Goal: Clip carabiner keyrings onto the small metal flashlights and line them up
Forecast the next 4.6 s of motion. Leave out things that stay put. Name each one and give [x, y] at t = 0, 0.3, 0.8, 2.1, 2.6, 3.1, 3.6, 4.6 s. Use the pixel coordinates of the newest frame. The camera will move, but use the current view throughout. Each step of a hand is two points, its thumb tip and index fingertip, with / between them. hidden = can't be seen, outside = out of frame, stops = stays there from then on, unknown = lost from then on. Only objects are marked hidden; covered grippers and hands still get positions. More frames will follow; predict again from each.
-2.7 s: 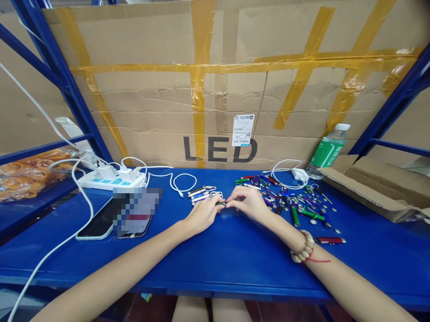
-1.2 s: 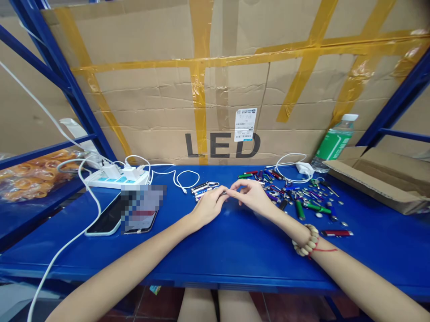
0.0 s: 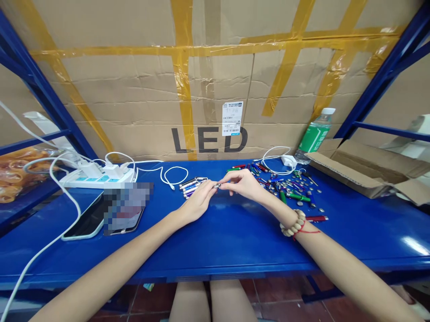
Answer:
small green metal flashlight: [216, 187] [214, 185] [212, 189] [211, 189] [210, 195] [212, 190] [212, 187] [213, 192]
left hand: [216, 188]/[220, 192] [215, 187]/[218, 189] [216, 189]/[217, 190] [214, 189]/[218, 188] [214, 195]/[214, 196] [214, 193]/[218, 186] [212, 188]/[217, 183] [213, 194]/[217, 194]
right hand: [219, 187]/[218, 185] [218, 184]/[215, 183] [220, 188]/[222, 189] [218, 187]/[218, 187] [215, 194]/[218, 194] stops

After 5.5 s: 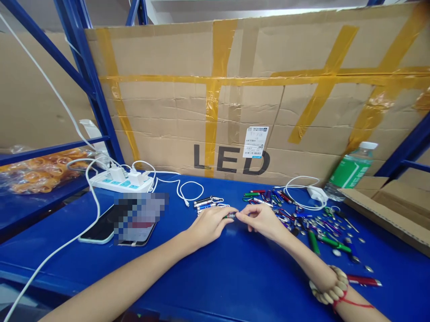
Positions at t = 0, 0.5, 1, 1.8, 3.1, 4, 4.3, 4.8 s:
left hand: [232, 219]/[238, 213] [230, 214]/[235, 214] [231, 220]/[236, 223] [232, 218]/[237, 213] [230, 220]/[235, 217] [232, 218]/[234, 215] [231, 215]/[233, 214] [164, 188]/[159, 179]
right hand: [233, 217]/[237, 221] [236, 215]/[234, 209] [236, 219]/[237, 220] [233, 213]/[241, 223] [234, 218]/[237, 218] [234, 214]/[236, 215] [234, 212]/[235, 213] [236, 207]/[239, 209]

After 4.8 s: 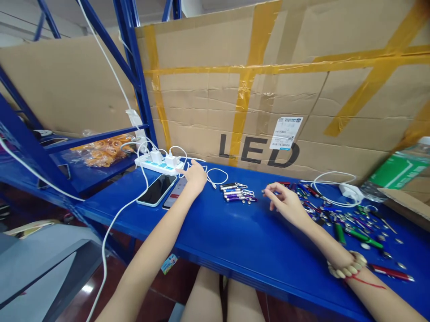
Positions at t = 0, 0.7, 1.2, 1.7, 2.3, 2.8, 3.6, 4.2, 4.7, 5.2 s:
left hand: [197, 170]/[192, 162] [197, 164]/[195, 159] [254, 198]/[253, 197] [256, 198]/[252, 198] [255, 198]/[252, 195] [256, 202]/[252, 197] [257, 200]/[257, 194] [254, 197]/[255, 195] [253, 202]/[259, 202] [255, 205]/[256, 205]
right hand: [264, 190]/[265, 193] [262, 192]/[265, 194] [258, 198]/[260, 196] [257, 195]/[261, 195] [255, 195]/[259, 194] [257, 196]/[258, 196] [257, 197]/[263, 199] [257, 200]/[261, 195] [262, 200]/[261, 201] [259, 202]/[260, 207]

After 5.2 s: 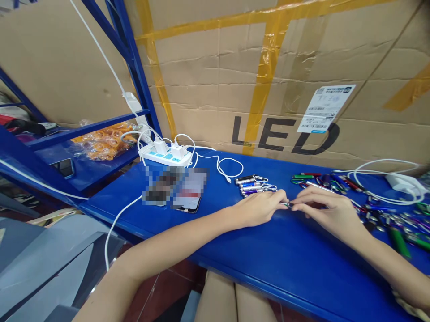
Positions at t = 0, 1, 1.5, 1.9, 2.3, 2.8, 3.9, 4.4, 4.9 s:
small green metal flashlight: [285, 204] [286, 196] [285, 197] [282, 204] [278, 210] [278, 201] [281, 197] [290, 202] [288, 200]
left hand: [285, 207]/[286, 206] [287, 199]/[288, 195] [287, 200]/[284, 194] [285, 205]/[285, 203] [289, 214]/[286, 211] [291, 209]/[290, 202] [295, 205]/[294, 200] [296, 205]/[300, 203] [299, 206]/[303, 202]
right hand: [293, 205]/[293, 209] [287, 197]/[298, 205] [293, 197]/[297, 197] [288, 208]/[291, 208] [290, 211]/[290, 211] [295, 201]/[293, 200] [309, 199]/[302, 198] [301, 206]/[297, 204] [298, 209]/[297, 208]

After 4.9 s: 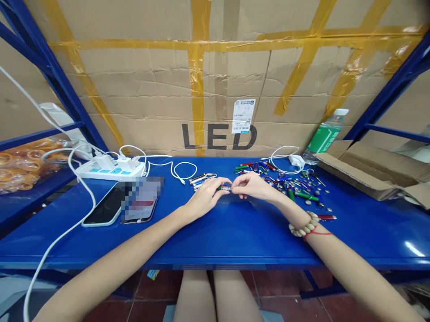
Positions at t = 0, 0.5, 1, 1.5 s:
right hand: [229, 192]/[231, 192] [225, 189]/[229, 193] [231, 185]/[226, 185] [229, 190]/[230, 191]

